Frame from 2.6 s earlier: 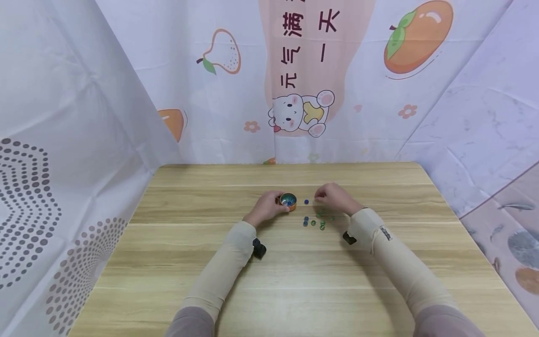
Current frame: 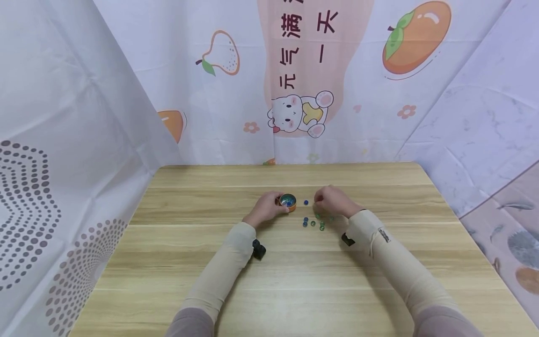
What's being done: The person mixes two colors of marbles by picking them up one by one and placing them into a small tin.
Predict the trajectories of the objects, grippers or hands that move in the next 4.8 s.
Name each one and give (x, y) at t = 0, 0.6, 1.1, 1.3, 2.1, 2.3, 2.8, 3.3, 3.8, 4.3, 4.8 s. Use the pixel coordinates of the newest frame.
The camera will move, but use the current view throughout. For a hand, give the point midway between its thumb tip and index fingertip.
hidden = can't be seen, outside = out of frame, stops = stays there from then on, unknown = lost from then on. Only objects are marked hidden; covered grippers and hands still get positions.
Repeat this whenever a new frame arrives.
green glass marble: (315, 203) (306, 199) (298, 198) (295, 199) hidden hidden hidden hidden hidden hidden hidden
right hand: (314, 205) (305, 201) (295, 200) (293, 201) (295, 201) (298, 200) (304, 201) (310, 204) (321, 210) (328, 217) (331, 221)

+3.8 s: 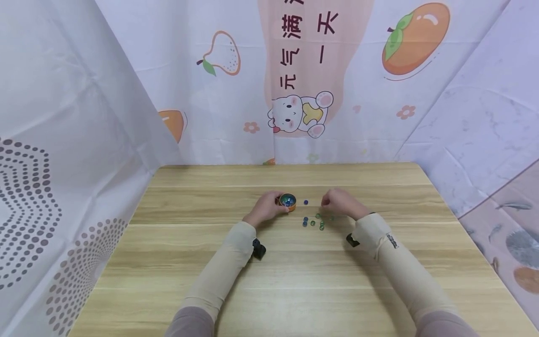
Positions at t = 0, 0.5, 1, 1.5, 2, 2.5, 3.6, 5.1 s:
green glass marble: (328, 215) (328, 215) (329, 215) (328, 213) (321, 206) (312, 201) (294, 199) hidden
right hand: (321, 210) (328, 217) (330, 221) (330, 219) (320, 210) (312, 203) (292, 202) (302, 199)

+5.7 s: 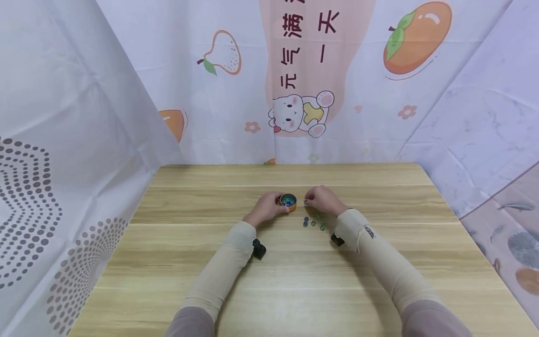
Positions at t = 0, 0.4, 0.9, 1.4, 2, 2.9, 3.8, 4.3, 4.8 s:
blue glass marble: (306, 202) (306, 203) (306, 203) (305, 201) (302, 199) (295, 198) (295, 200) hidden hidden
right hand: (304, 203) (304, 204) (305, 206) (304, 205) (300, 200) (294, 199) (294, 200) (299, 203) (307, 208)

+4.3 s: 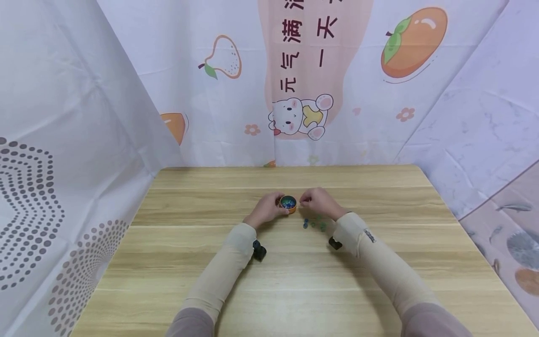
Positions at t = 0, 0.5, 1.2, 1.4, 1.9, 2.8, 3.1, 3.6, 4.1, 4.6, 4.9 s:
green glass marble: hidden (317, 217) (317, 217) (317, 217) (317, 216) (313, 212) (311, 208) (304, 203) (299, 201) (293, 201) (292, 201)
right hand: (299, 204) (306, 210) (314, 217) (315, 218) (315, 220) (312, 216) (309, 209) (303, 204) (297, 202) (291, 203) (292, 203)

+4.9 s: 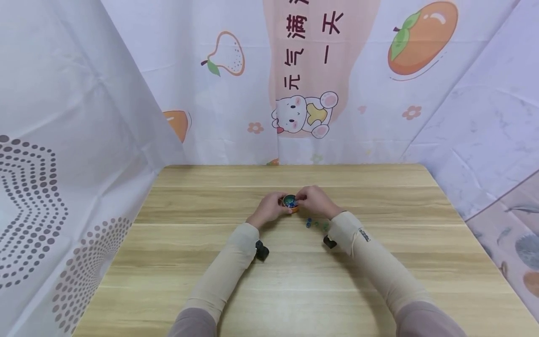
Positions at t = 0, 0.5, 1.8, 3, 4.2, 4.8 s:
green glass marble: (316, 224) (316, 224) (316, 224) (315, 216) (304, 199) (299, 200)
right hand: (295, 202) (300, 203) (310, 219) (315, 220) (303, 203) (297, 203)

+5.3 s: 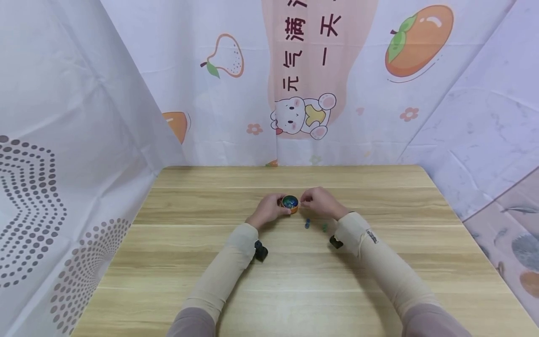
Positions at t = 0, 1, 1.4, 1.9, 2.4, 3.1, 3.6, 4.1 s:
green glass marble: (325, 226) (325, 226) (325, 226) (325, 224) (322, 219) (312, 202) (303, 199) (299, 199)
right hand: (300, 205) (315, 218) (321, 223) (322, 228) (321, 221) (312, 204) (302, 201) (297, 201)

